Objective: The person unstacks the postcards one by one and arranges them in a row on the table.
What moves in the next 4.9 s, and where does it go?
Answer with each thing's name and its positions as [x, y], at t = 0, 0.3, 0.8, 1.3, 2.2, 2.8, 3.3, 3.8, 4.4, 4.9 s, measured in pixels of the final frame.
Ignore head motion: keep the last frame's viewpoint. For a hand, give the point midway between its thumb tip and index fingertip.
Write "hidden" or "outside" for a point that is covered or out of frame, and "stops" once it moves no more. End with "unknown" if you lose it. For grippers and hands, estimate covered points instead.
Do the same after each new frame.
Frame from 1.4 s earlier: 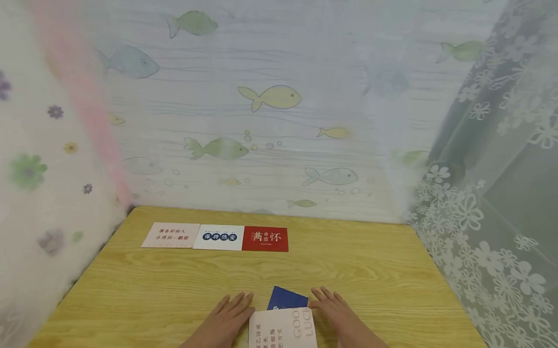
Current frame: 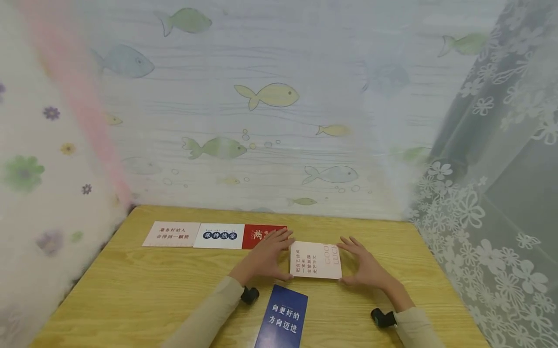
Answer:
pale pink GOOD LUCK postcard: [316, 260] [315, 249] [312, 240] [310, 238] [309, 239] stops
left hand: [292, 258] [292, 246] [290, 238] [288, 236] unknown
right hand: [335, 263] [332, 252] [328, 241] [327, 238] [326, 239] [326, 239] [324, 238] [325, 237] [319, 246] [284, 324]

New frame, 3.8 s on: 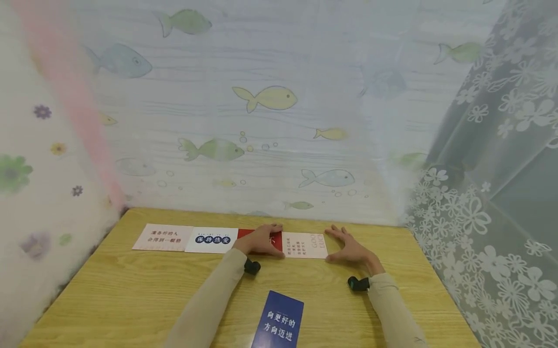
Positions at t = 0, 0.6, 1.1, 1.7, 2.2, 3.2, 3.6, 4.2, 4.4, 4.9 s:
dark blue postcard with white text: [279, 322] [279, 322] [279, 324] [283, 327] [281, 326] [281, 332] [283, 332] [281, 343] stops
left hand: [283, 240] [276, 270] [273, 308] outside [257, 328] [256, 333] [259, 332] [257, 335] stops
right hand: [323, 244] [318, 254] [285, 338] [287, 340] [297, 327] [305, 324] [305, 330] [304, 341] stops

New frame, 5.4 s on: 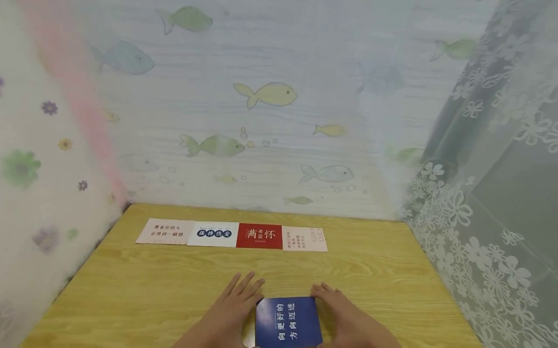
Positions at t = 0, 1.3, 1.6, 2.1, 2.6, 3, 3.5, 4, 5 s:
dark blue postcard with white text: [288, 322] [330, 270] [339, 257] [349, 246] [347, 239] stops
left hand: [263, 323] [306, 267] [316, 256] [327, 243] [326, 237] stops
right hand: [310, 318] [348, 272] [356, 260] [365, 249] [363, 242] stops

